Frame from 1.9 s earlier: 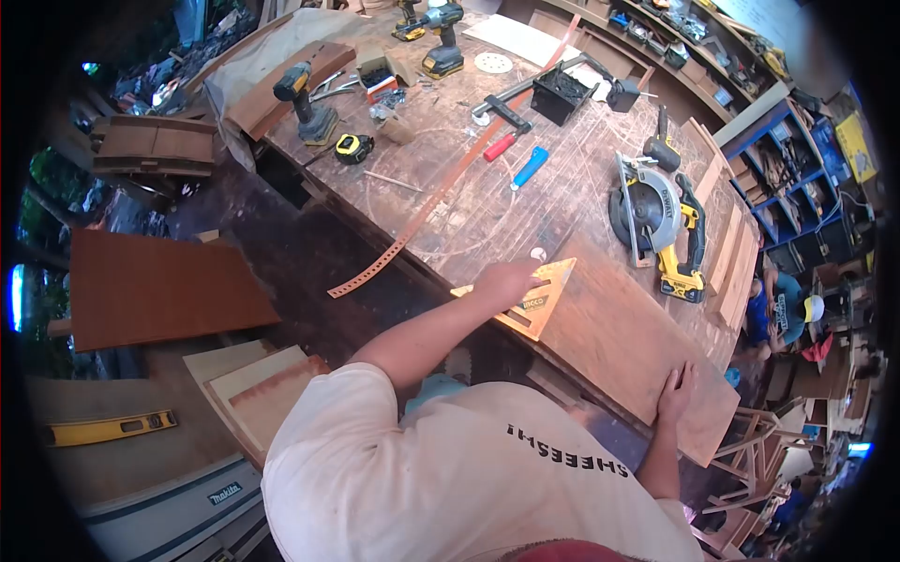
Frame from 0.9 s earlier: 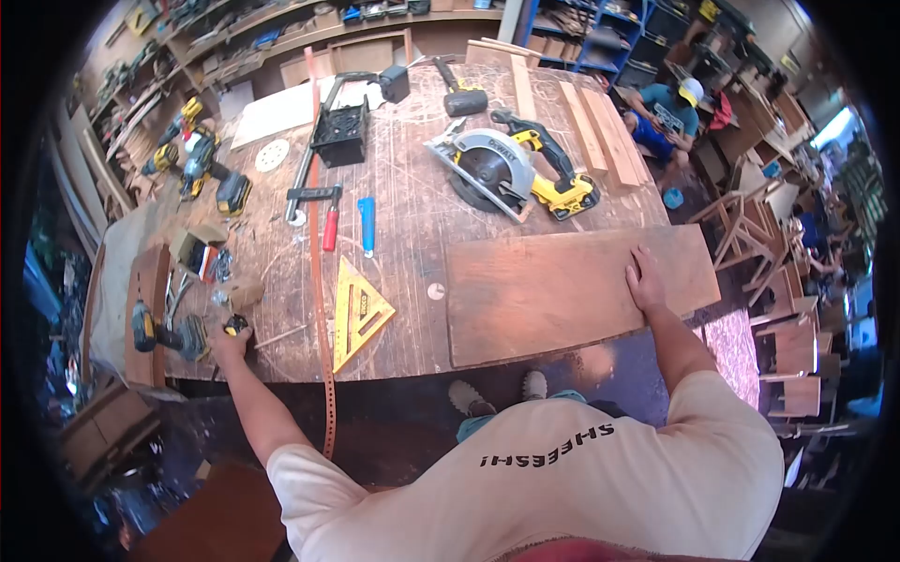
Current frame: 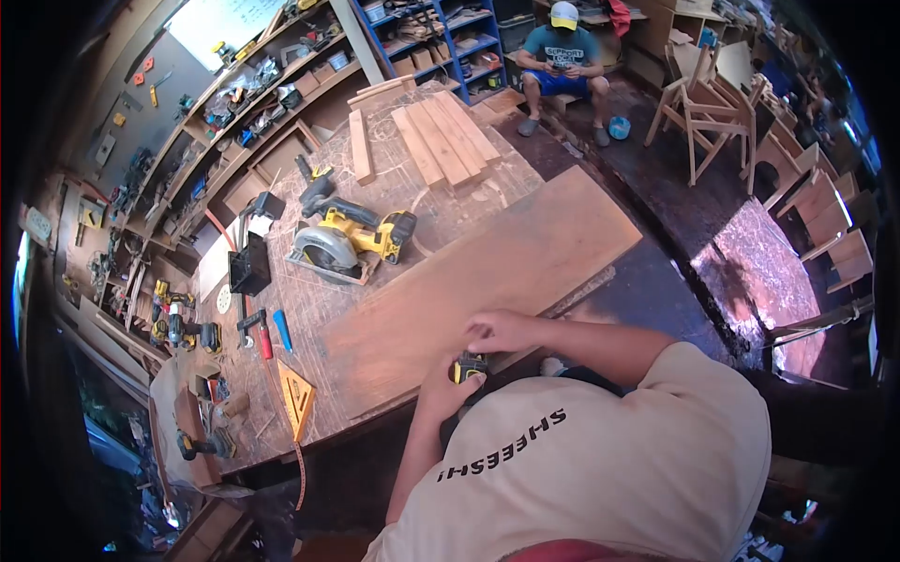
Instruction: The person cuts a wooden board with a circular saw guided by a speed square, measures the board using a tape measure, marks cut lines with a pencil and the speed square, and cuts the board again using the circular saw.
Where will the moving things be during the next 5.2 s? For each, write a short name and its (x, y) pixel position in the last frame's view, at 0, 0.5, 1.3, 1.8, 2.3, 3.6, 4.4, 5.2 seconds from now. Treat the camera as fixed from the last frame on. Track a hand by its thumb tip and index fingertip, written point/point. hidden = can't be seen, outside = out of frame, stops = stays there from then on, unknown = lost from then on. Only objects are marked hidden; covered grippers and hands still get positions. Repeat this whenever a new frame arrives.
yellow and black tape measure: (470, 368) (508, 379) (384, 408) (360, 411) (343, 426) hidden (319, 426) (313, 428)
wooden pencil: (266, 426) (266, 426) (266, 426) (266, 426) (266, 426) (261, 430) (448, 279) (656, 222)
left hand: (479, 374)/(461, 354) (499, 377)/(489, 371) (400, 391)/(403, 388) (342, 402)/(344, 397) (337, 416)/(345, 410) (350, 415)/(352, 401) (346, 411)/(337, 413) (337, 413)/(334, 410)
right hand: (471, 344)/(470, 335) (611, 258)/(612, 266) (632, 227)/(633, 237) (635, 229)/(642, 218) (593, 252)/(603, 240) (265, 427)/(265, 422) (447, 301)/(460, 293) (644, 224)/(638, 228)

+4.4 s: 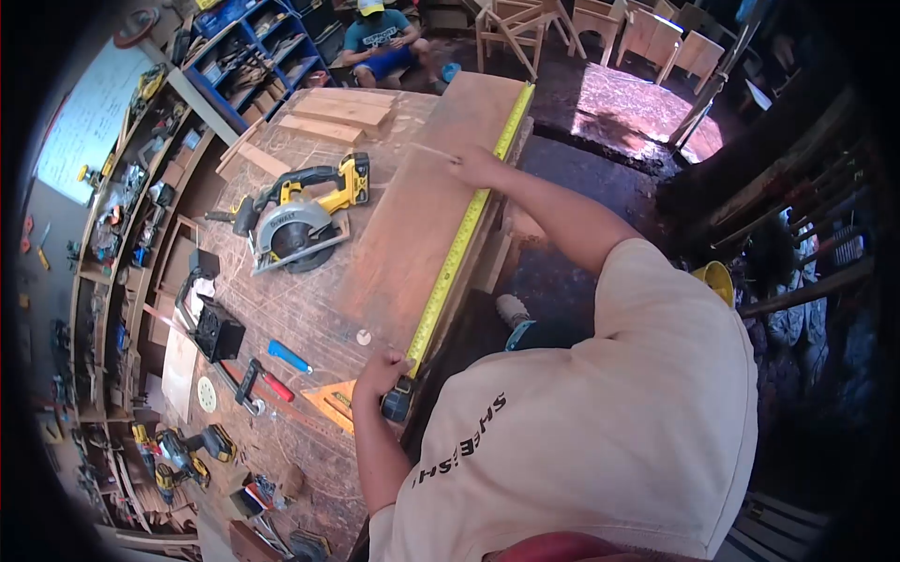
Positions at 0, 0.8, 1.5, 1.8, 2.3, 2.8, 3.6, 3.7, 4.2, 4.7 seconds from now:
yellow and black tape measure: (398, 402) (405, 373) (406, 366) (408, 370) (418, 349) (405, 409) stops
wooden pencil: (435, 152) (538, 74) (522, 72) (524, 76) (530, 72) (486, 143) (447, 157) (447, 150) (459, 163) (475, 159)
right hand: (446, 164)/(449, 160) (530, 79)/(528, 84) (521, 80)/(526, 85) (525, 82)/(531, 89) (525, 80)/(531, 79) (473, 148)/(471, 163) (463, 160)/(450, 170) (463, 156)/(445, 158) (454, 177)/(462, 191) (472, 187)/(475, 186)

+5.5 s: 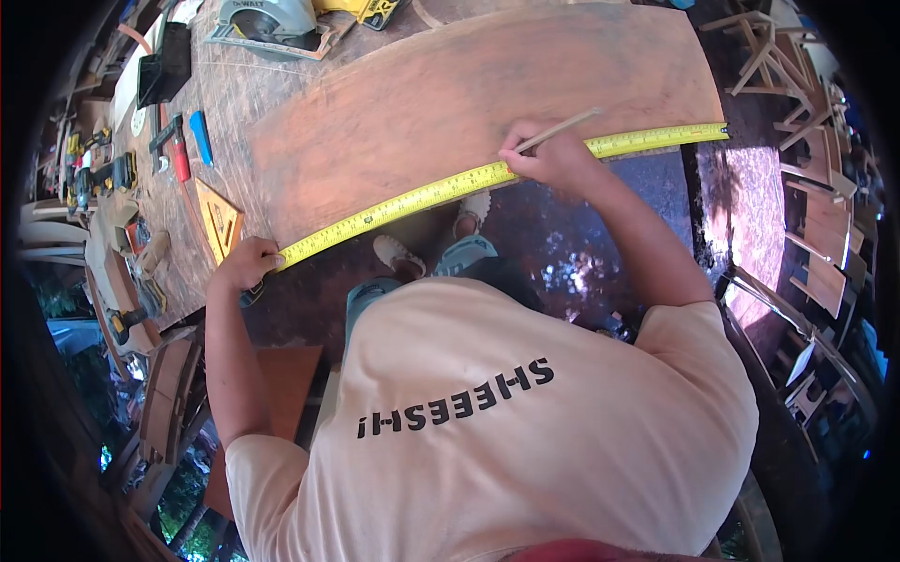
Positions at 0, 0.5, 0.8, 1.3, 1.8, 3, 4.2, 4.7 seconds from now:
yellow speed square: (219, 219) (219, 219) (219, 219) (219, 219) (219, 219) (221, 225) (447, 154) (455, 137)
yellow and black tape measure: (253, 291) (253, 291) (253, 329) (245, 328) (220, 356) (220, 320) (183, 274) (183, 274)
wooden pencil: (553, 132) (595, 126) (658, 200) (584, 257) (134, 173) (240, 265) (460, 242) (564, 234)
left hand: (279, 258)/(271, 258) (279, 259)/(272, 259) (284, 287)/(275, 290) (266, 308)/(274, 298) (239, 333)/(242, 314) (207, 328)/(211, 293) (384, 233)/(381, 172) (456, 198)/(469, 140)
right hand: (505, 152)/(512, 149) (533, 114)/(526, 119) (660, 146)/(670, 135) (552, 120)/(515, 107) (111, 151)/(124, 151) (231, 255)/(224, 249) (455, 220)/(456, 206) (543, 206)/(539, 187)

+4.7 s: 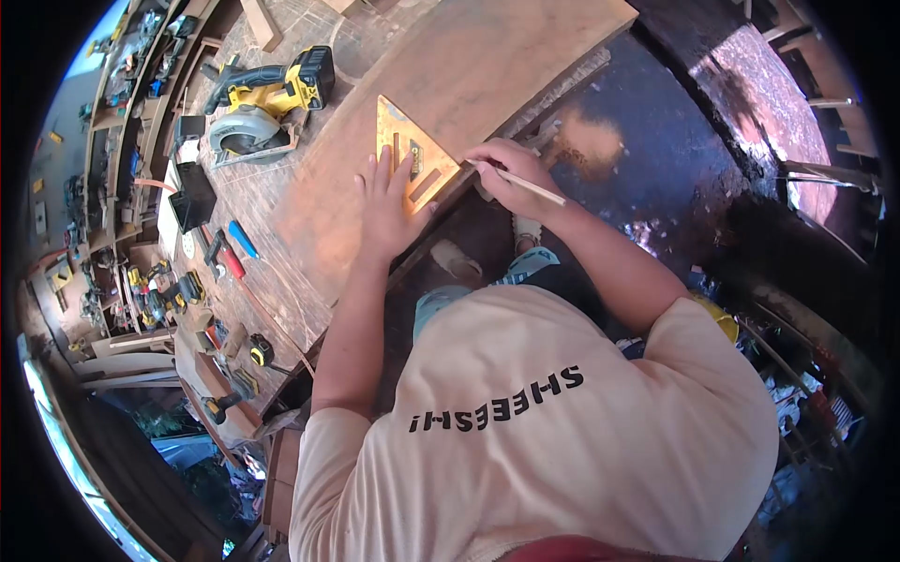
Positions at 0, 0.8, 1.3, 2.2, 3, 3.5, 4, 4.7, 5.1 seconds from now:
wooden pencil: (516, 181) (502, 184) (494, 174) (492, 182) (492, 183) (536, 131) (494, 179) (452, 140) (422, 110)
right hand: (479, 167)/(470, 155) (471, 167)/(464, 151) (461, 163)/(459, 154) (465, 170)/(457, 157) (465, 168)/(458, 156) (504, 114)/(501, 100) (466, 167)/(459, 154) (421, 131)/(420, 124) (393, 108)/(392, 103)

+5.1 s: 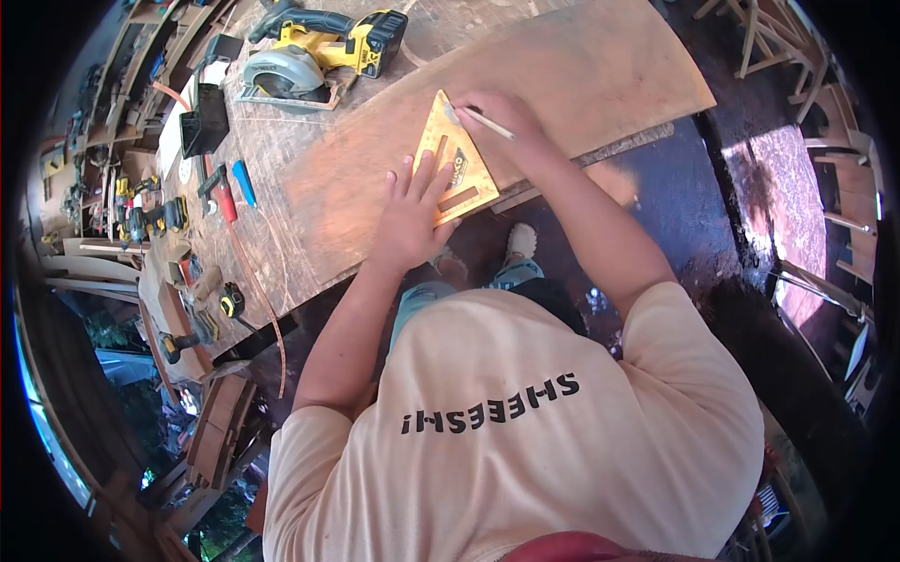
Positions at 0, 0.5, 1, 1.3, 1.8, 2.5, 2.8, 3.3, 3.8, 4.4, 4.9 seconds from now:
yellow speed square: (453, 164) (455, 163) (439, 171) (445, 164) (466, 163) (466, 163) (550, 115) (570, 102) (594, 96) (597, 100) (588, 113)
wide brown wooden board: (499, 124) (499, 124) (499, 124) (499, 124) (499, 124) (518, 109) (593, 77) (608, 71) (628, 68) (634, 66) (632, 61)
wooden pencil: (485, 121) (562, 238) (543, 240) (454, 247) (291, 221) (259, 223) stops
left hand: (454, 216)/(449, 160) (452, 217)/(448, 164) (423, 232)/(410, 182) (401, 247)/(379, 195) (312, 291)/(303, 272) (351, 216)/(322, 193) (455, 155)/(404, 130) (482, 127)/(425, 104) (525, 112)/(518, 72) (581, 148)/(582, 85) (577, 156)/(588, 129)
right hand: (460, 109)/(459, 103) (530, 233)/(527, 221) (500, 237)/(493, 220) (397, 248)/(386, 226) (276, 211)/(266, 194) (492, 174)/(497, 133) (559, 160)/(557, 110) (604, 150)/(590, 95) (628, 144)/(612, 88) (627, 149)/(620, 105) (699, 101)/(732, 97)

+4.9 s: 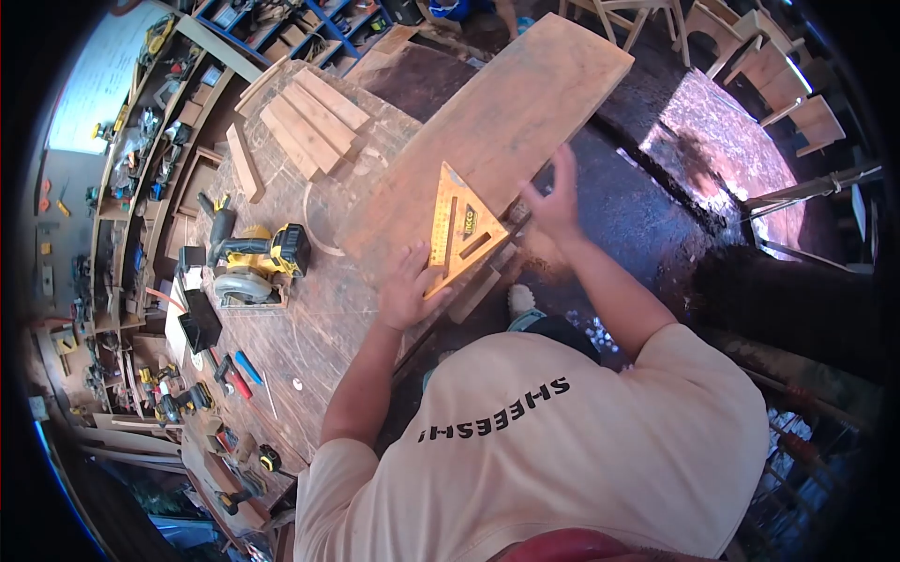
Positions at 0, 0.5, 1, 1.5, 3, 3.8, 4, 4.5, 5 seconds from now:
yellow speed square: (463, 228) (418, 217) (405, 227) (394, 300) (424, 462) (369, 450) (363, 443) (334, 451) (315, 408)
wide brown wooden board: (487, 152) (501, 156) (532, 239) (518, 296) (514, 296) (408, 277) (401, 267) (410, 247) (418, 221)
left hand: (447, 285)/(444, 261) (404, 272)/(401, 277) (392, 279)/(382, 264) (384, 368)/(378, 370) (448, 474)/(443, 456) (342, 439)/(345, 430) (334, 428)/(337, 420) (313, 421)/(319, 418) (328, 370)/(331, 371)
right hand: (520, 177)/(549, 147) (546, 139)/(546, 136) (603, 250)/(603, 242) (579, 315)/(582, 299) (575, 393)/(525, 358) (370, 298)/(335, 287) (339, 269)/(322, 259) (390, 257)/(370, 232) (489, 96)/(495, 99)

